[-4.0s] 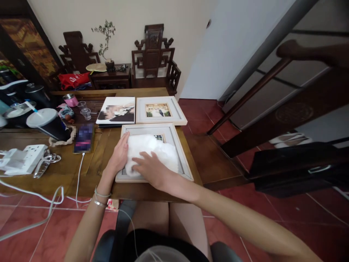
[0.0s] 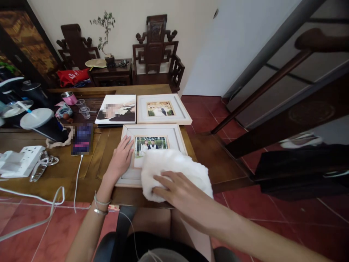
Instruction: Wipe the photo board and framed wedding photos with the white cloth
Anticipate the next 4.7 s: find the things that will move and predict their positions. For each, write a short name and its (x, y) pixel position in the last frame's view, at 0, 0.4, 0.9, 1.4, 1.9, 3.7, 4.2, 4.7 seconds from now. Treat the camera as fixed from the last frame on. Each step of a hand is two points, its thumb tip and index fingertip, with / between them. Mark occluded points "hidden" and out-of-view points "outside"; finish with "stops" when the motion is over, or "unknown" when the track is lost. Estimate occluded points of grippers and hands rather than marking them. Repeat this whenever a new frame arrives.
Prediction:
white fluffy cloth: (176, 175) (170, 129) (165, 185) (162, 127) (161, 176) hidden (176, 170) (163, 124)
right hand: (174, 193)/(153, 192) (174, 144)/(154, 140) (167, 206)/(147, 205) (161, 142)/(145, 138) (162, 196)/(143, 194) unknown

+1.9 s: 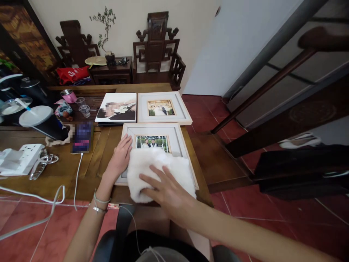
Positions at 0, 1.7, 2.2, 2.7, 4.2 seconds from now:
white fluffy cloth: (161, 175) hidden (177, 169) (164, 123) (169, 158)

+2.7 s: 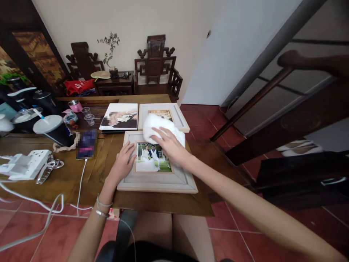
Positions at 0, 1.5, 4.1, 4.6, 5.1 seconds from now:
white fluffy cloth: (163, 130) (169, 163) hidden (188, 142) (187, 141)
right hand: (168, 143)/(150, 138) (173, 182)/(150, 179) unknown

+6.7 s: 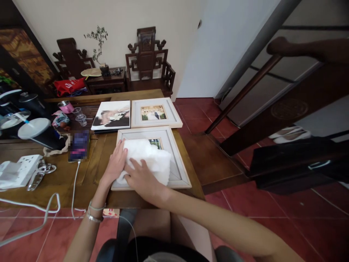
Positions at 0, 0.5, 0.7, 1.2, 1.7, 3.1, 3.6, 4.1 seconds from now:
white fluffy cloth: (146, 162) (146, 159) (146, 153) (150, 134) (160, 170) (173, 171) (171, 177) (160, 181)
framed wedding photo with green garden: (147, 155) (147, 155) (147, 155) (147, 155) (147, 155) (141, 163) (116, 136) (158, 103)
left hand: (125, 149)/(126, 139) (124, 150)/(124, 137) (126, 152)/(125, 139) (125, 153)/(129, 143) (126, 155)/(130, 145) (120, 172)/(119, 171) (84, 166)/(86, 153) (134, 107)/(135, 112)
right hand: (128, 176)/(127, 178) (133, 177)/(131, 180) (136, 164)/(133, 167) (143, 148)/(137, 151) (158, 183)/(146, 188) (191, 189)/(179, 195) (172, 196)/(152, 197) (184, 105)/(182, 108)

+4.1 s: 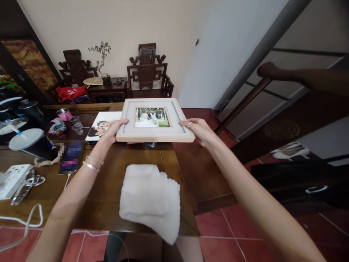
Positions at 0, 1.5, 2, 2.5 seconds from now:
framed wedding photo with golden backdrop: (148, 128) (148, 128) (151, 128) (165, 131)
left hand: (129, 121)/(131, 125) (154, 140)/(152, 137) (153, 139)/(152, 135) (155, 137)/(152, 133)
right hand: (178, 121)/(176, 124) (170, 125)/(172, 129) (172, 130)/(170, 131) (190, 132)/(187, 133)

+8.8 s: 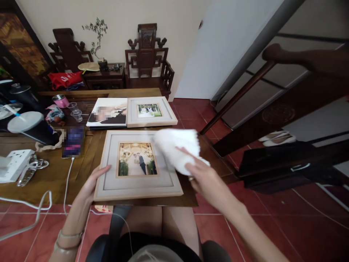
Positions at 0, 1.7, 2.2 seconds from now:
white fluffy cloth: (179, 150) hidden (175, 163)
left hand: (112, 167)/(113, 166) (113, 159)/(121, 149) (113, 160)/(121, 150)

